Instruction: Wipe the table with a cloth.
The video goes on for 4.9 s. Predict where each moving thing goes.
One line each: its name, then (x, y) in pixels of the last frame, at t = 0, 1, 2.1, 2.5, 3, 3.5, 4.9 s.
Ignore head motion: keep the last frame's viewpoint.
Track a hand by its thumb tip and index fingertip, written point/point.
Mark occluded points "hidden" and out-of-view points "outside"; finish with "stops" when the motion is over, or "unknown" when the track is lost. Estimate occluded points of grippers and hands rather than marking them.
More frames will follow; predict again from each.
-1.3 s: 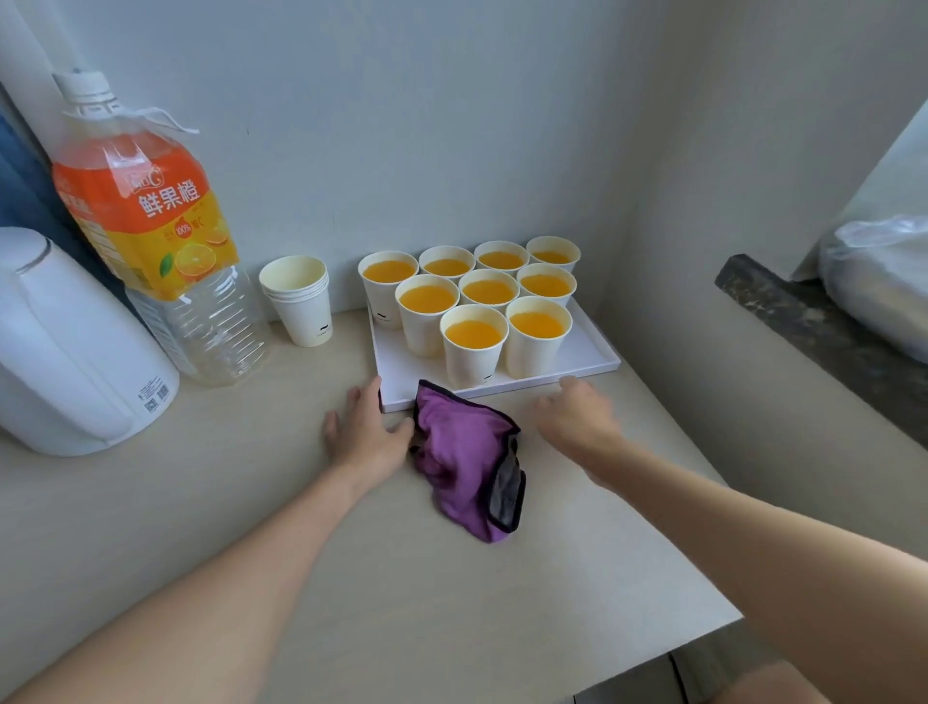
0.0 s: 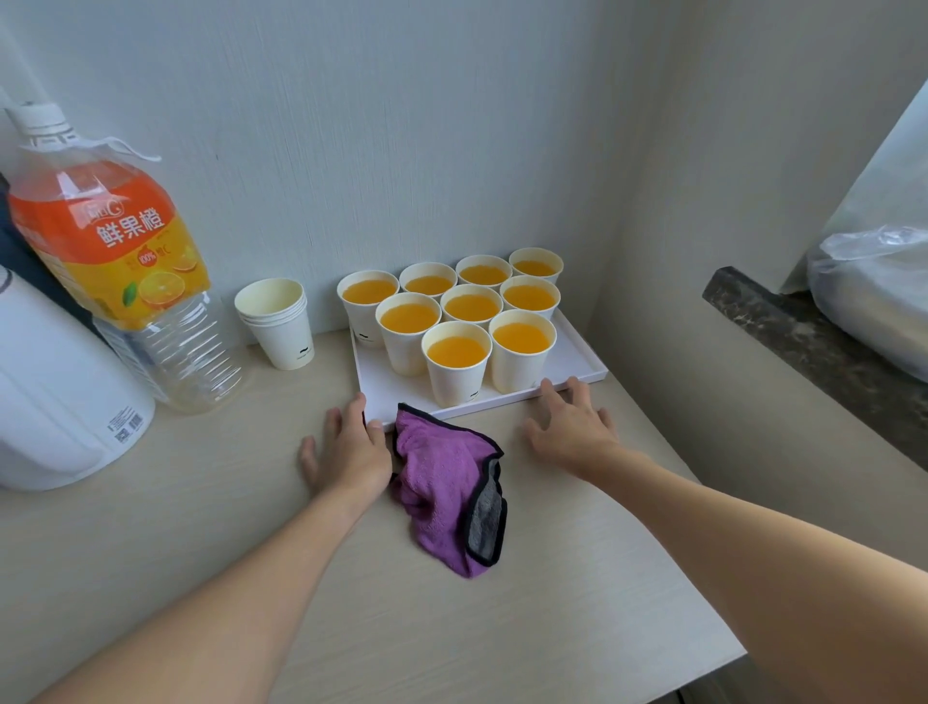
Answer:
purple cloth with black trim: (451, 486) (451, 486) (451, 486) (451, 486) hidden hidden outside
stack of empty paper cups: (278, 324) (276, 322) (300, 318) stops
large orange juice bottle: (123, 264) (123, 264) (123, 264) (122, 257) (167, 262) (179, 254) (175, 262)
white electric kettle: (51, 389) (51, 389) (51, 389) (51, 389) (51, 389) (51, 389) (87, 363)
left hand: (363, 421)/(354, 396) (297, 371)/(278, 353) (230, 375)/(254, 360) (155, 344)/(96, 294) (200, 316)/(154, 307) (206, 302)/(154, 296) outside
right hand: (525, 417)/(543, 379) (325, 418)/(332, 387) (294, 371)/(313, 346) (154, 381)/(183, 328) (204, 340)/(224, 315) (229, 327)/(244, 322) outside/(32, 379)

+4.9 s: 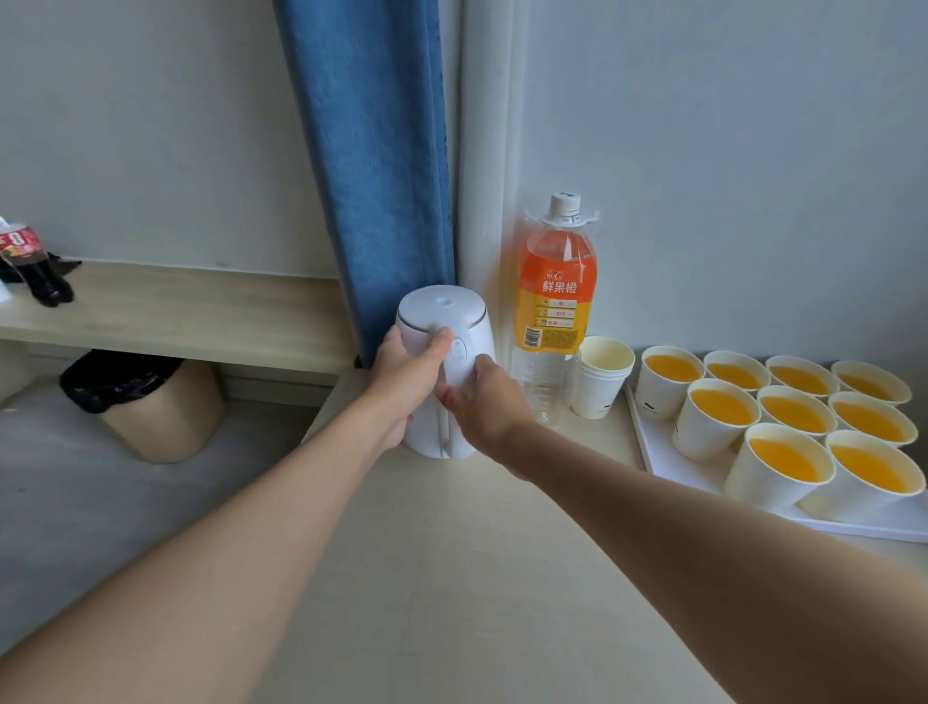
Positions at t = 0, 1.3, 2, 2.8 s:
purple cloth with black trim: (422, 414) (794, 649) (603, 597) (437, 552)
left hand: (446, 323)/(420, 323) (417, 558)/(416, 534) (589, 702)/(542, 579) (373, 571)/(356, 545)
right hand: (439, 378)/(462, 384) (403, 702)/(392, 619) outside (387, 589)/(404, 520)

